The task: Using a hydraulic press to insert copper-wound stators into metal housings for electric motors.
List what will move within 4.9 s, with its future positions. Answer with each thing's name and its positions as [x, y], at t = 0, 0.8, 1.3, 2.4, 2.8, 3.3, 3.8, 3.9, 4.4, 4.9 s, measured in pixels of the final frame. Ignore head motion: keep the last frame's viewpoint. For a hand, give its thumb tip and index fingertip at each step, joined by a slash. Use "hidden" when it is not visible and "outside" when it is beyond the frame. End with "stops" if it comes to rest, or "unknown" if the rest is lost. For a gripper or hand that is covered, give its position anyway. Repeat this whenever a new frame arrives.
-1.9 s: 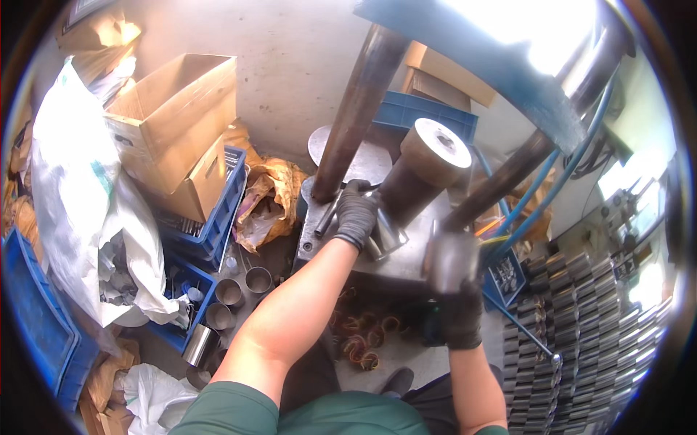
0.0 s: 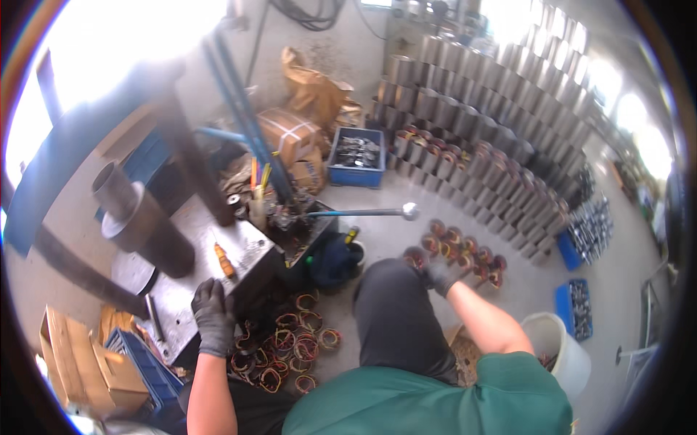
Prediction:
steel motor housing with stator fitted: [415, 260] [479, 306] [409, 285] [417, 224] stops
left hand: [228, 300]/[216, 283] [247, 314]/[248, 299] [208, 280]/[205, 275] [210, 281]/[206, 275] [218, 278]/[213, 273] [224, 272]/[217, 268] stops
right hand: [419, 271]/[420, 270] [481, 293]/[475, 297] [413, 288]/[409, 292] [400, 242]/[396, 242] [379, 269]/[375, 266] [323, 332]/[320, 320] [314, 348]/[308, 325] [313, 349]/[307, 328] [319, 346]/[315, 332] [322, 325]/[317, 326]

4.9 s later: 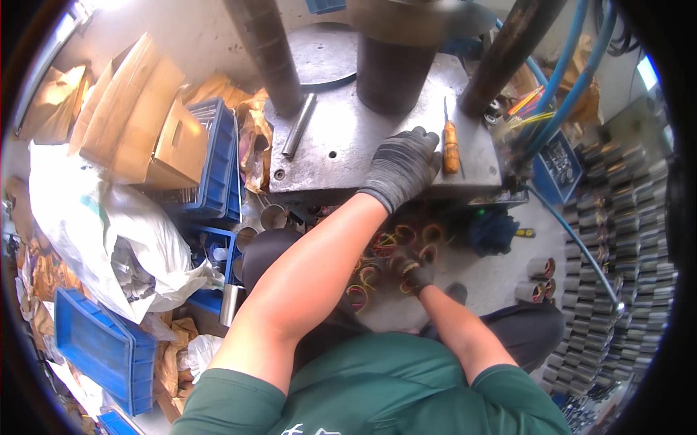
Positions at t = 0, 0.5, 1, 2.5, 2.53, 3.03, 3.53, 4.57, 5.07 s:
copper-wound stator with red coils: [407, 276] [471, 284] [449, 184] [486, 180] [487, 183] [487, 187] [496, 200] [433, 136] [405, 110]
copper-wound stator with coloured leads: hidden [466, 250] [395, 93] [335, 84] stops
copper-wound stator with coloured leads: hidden [435, 268] [382, 194] [339, 126] stops
thin metal pick: [461, 163] [461, 163] [461, 163] [461, 163] [461, 163] [461, 163] [461, 163] [461, 163] [487, 158]
left hand: [436, 155]/[430, 143] [444, 140]/[437, 125] [315, 55]/[316, 53] [422, 140]/[414, 89] [438, 160]/[438, 104] [473, 217]/[485, 141] [488, 226]/[517, 161] [420, 108]/[443, 114] [355, 94]/[415, 98]
right hand: [413, 259]/[407, 254] [472, 257]/[461, 254] [431, 184]/[419, 145] [490, 158]/[481, 143] [487, 162]/[479, 147] [530, 180]/[491, 161] [489, 208]/[507, 164] [478, 179]/[476, 151] [468, 197]/[463, 181]

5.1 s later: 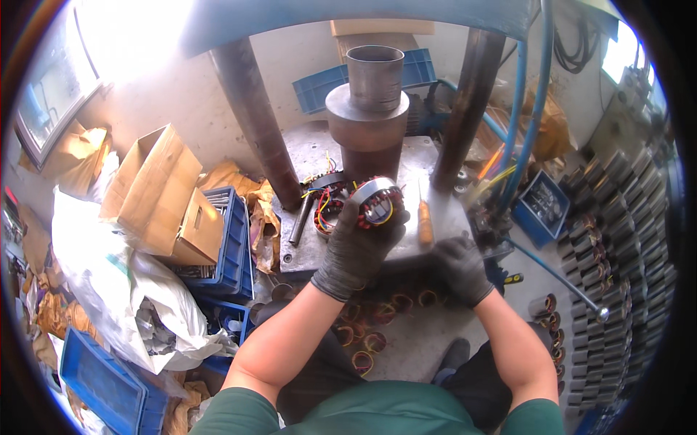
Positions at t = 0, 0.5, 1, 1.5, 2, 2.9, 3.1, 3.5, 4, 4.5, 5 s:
copper-wound stator with red coils: [377, 202] [385, 207] [393, 218] [401, 222] [420, 239] [426, 246] [417, 238] [415, 234] [419, 241] [417, 236] [395, 229]
thin metal pick: [457, 224] [477, 216] [478, 241] [494, 266] [503, 274] [485, 291] [488, 291] [485, 279] [483, 282] [477, 261] hidden
left hand: [338, 196]/[386, 190] [342, 201]/[392, 191] [361, 210]/[414, 209] [367, 208]/[420, 216] [436, 260]/[413, 206] [436, 260]/[435, 220] [430, 254]/[418, 209] [444, 268]/[408, 198] [438, 263]/[407, 206] [437, 265]/[405, 199] [412, 254]/[376, 198]
right hand: [445, 261]/[438, 247] [465, 223]/[466, 221] [482, 241]/[472, 237] [476, 251]/[465, 245] [492, 265]/[485, 264] [461, 276]/[462, 268] [466, 268]/[467, 261] [467, 256]/[462, 244] [459, 263]/[459, 247] [463, 250]/[460, 239] [438, 239]/[435, 223]

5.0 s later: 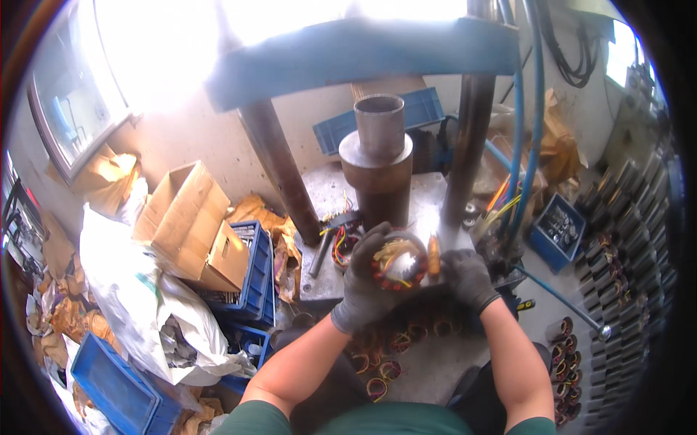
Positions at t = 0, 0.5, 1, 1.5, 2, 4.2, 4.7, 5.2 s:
copper-wound stator with red coils: [400, 262] [373, 111] [378, 94] stops
shiny steel motor housing: hidden hidden hidden hidden hidden [252, 352] [324, 180] [411, 93]
blue press lever with chrome knob: [562, 296] [562, 296] [562, 296] [562, 296] [562, 296] hidden [553, 242] [548, 238]
left hand: [417, 284]/[381, 235] [390, 130]/[356, 92] [386, 99]/[372, 86] [385, 103]/[361, 84] [379, 94]/[358, 80] [277, 367]/[240, 344] [348, 212]/[329, 171] [430, 125]/[394, 60]
right hand: [448, 270]/[445, 255] [437, 282]/[441, 261] [437, 275]/[439, 266] [436, 270]/[434, 263] [438, 275]/[438, 268] unknown

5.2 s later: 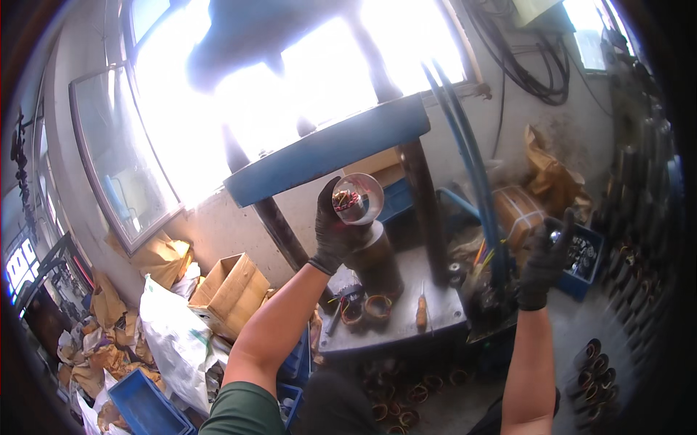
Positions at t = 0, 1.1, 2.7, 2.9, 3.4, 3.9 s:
shiny steel motor housing: [357, 200] [326, 179] [347, 181] stops
blue press lever with chrome knob: [523, 274] [524, 285] [544, 335] stops
left hand: [377, 217]/[342, 181] [334, 178]/[316, 177] [366, 211]/[348, 206] [367, 210]/[350, 203] stops
right hand: [545, 228]/[567, 209] [553, 223]/[556, 210] [533, 391]/[544, 387] [534, 388]/[538, 383] [537, 385]/[546, 384] [535, 385]/[534, 379]

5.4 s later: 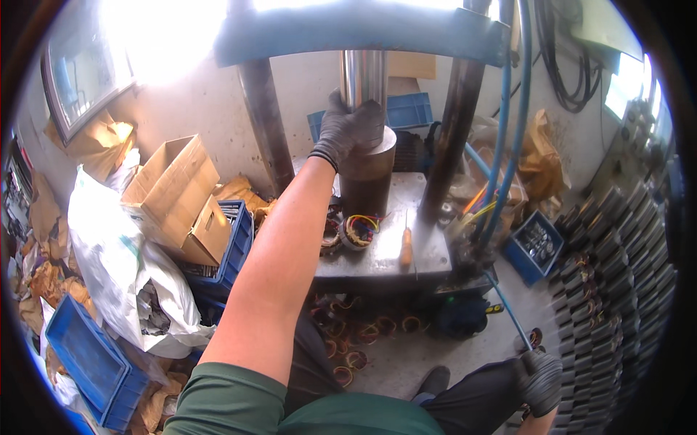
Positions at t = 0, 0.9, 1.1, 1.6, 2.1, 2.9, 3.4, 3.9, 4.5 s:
shiny steel motor housing: [364, 83] [366, 96] [366, 98] [369, 102] stops
blue press lever with chrome knob: [510, 312] [509, 312] [509, 312] [511, 313] [512, 309] [512, 305] [510, 308] [512, 305] [531, 256]
left hand: [379, 104]/[357, 91] [383, 112]/[354, 95] [385, 111]/[357, 95] [389, 118]/[353, 102] [385, 119]/[355, 107] [385, 120]/[357, 108] [387, 121]/[357, 107] [386, 122]/[357, 109] [387, 116]/[348, 95]
right hand: [517, 364]/[527, 368] [517, 363]/[524, 362] [519, 366]/[523, 360] [526, 366]/[521, 355] [526, 358]/[522, 352] [529, 358]/[524, 348] [527, 361]/[520, 352] [533, 357]/[529, 348] [574, 200]/[578, 191]

